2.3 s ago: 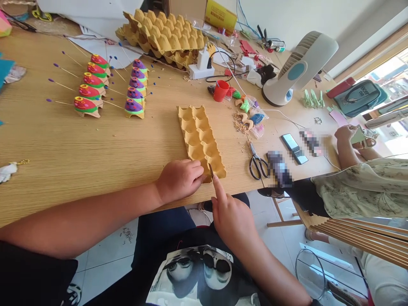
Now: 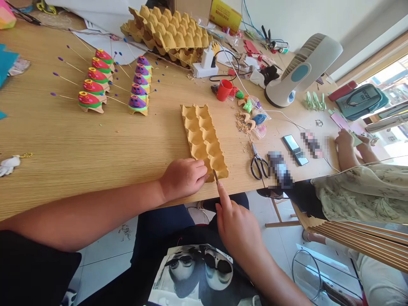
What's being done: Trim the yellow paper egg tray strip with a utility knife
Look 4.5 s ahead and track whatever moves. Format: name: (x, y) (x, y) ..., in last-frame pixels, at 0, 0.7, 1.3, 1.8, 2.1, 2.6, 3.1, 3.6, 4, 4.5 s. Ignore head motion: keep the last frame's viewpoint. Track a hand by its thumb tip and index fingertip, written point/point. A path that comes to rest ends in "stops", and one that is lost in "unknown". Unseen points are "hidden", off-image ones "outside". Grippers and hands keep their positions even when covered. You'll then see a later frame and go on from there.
red utility knife: (217, 181) (218, 183) (216, 179) (218, 181) (217, 180) (217, 181) (215, 174) (218, 176) (217, 174) (215, 171)
right hand: (221, 205)/(219, 182) (221, 206)/(219, 183) (221, 206)/(218, 184) (224, 206)/(222, 181) (224, 207)/(221, 182) (224, 209)/(220, 185) (220, 201)/(218, 177) (226, 203)/(221, 175) stops

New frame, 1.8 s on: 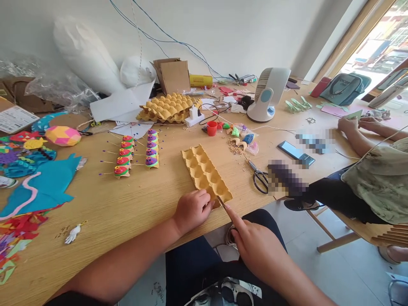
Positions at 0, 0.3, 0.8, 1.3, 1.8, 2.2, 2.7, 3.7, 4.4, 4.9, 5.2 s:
red utility knife: (223, 205) (222, 205) (222, 205) (219, 199) (221, 201) (219, 199) (217, 196) (225, 211) (219, 198) (220, 202) (218, 198)
right hand: (236, 229)/(227, 204) (235, 230)/(226, 206) (236, 233)/(226, 208) (230, 225)/(223, 202) (235, 225)/(223, 199) (235, 224)/(223, 197) (233, 223)/(222, 197) (236, 235)/(226, 213) (231, 224)/(223, 200) stops

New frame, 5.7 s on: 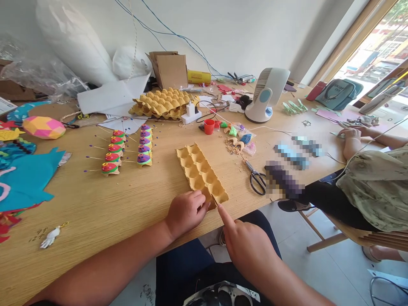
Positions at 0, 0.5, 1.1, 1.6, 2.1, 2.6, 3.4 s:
red utility knife: (217, 205) (219, 207) (214, 200) (215, 200) (217, 204) (220, 210) (231, 198)
right hand: (230, 231)/(220, 206) (232, 232)/(220, 207) (227, 226)/(218, 202) (229, 228)/(218, 203) (231, 231)/(219, 206) (234, 236)/(220, 209) (231, 207)/(229, 193)

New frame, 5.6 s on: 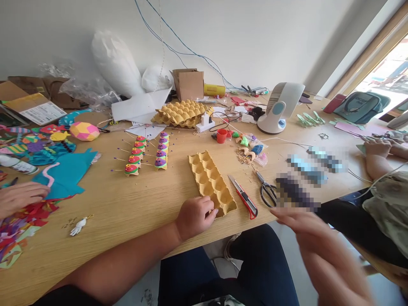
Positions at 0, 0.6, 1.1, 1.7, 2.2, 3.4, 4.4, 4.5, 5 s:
red utility knife: (244, 198) (240, 194) (236, 221) (230, 220) (228, 217) (224, 210) (227, 207) stops
left hand: (215, 209)/(208, 215) (215, 209)/(207, 215) (215, 209)/(208, 214) (216, 209)/(207, 214) (215, 209)/(207, 214) (216, 208)/(207, 215) (217, 206)/(211, 210) (218, 205)/(212, 208) (217, 206)/(214, 208)
right hand: (275, 262)/(270, 239) (242, 200)/(243, 197) (244, 240)/(237, 216) (244, 246)/(233, 221) (241, 243)/(232, 216) (238, 240)/(228, 212) (239, 231)/(229, 204) (239, 230)/(229, 203) (241, 227)/(230, 204)

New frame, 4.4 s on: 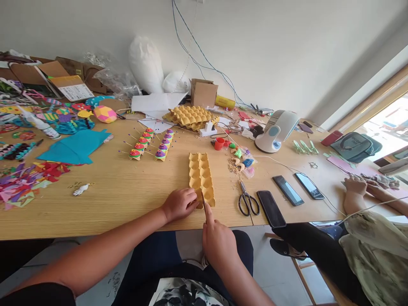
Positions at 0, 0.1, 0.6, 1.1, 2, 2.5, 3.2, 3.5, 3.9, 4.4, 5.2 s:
red utility knife: (205, 202) (205, 200) (206, 202) (206, 204) (210, 196) (210, 195) (208, 195) (208, 195) (208, 196) stops
left hand: (198, 201)/(192, 203) (198, 200)/(193, 202) (198, 200)/(195, 202) (198, 200)/(194, 203) (202, 197)/(197, 200) (204, 195)/(199, 197) stops

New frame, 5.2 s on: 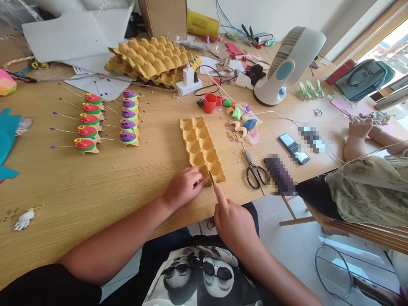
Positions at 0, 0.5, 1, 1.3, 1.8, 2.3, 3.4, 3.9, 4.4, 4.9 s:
red utility knife: (214, 183) (213, 183) (216, 189) (215, 188) (213, 182) (217, 191) (215, 186) (217, 188) (218, 192) (219, 195)
right hand: (220, 207)/(215, 185) (221, 209)/(216, 186) (221, 210)/(216, 189) (221, 210)/(216, 188) (220, 207)/(216, 185) (222, 211)/(217, 189) (228, 213)/(220, 190) (227, 212)/(220, 191) (223, 214)/(220, 195) (225, 216)/(221, 196)

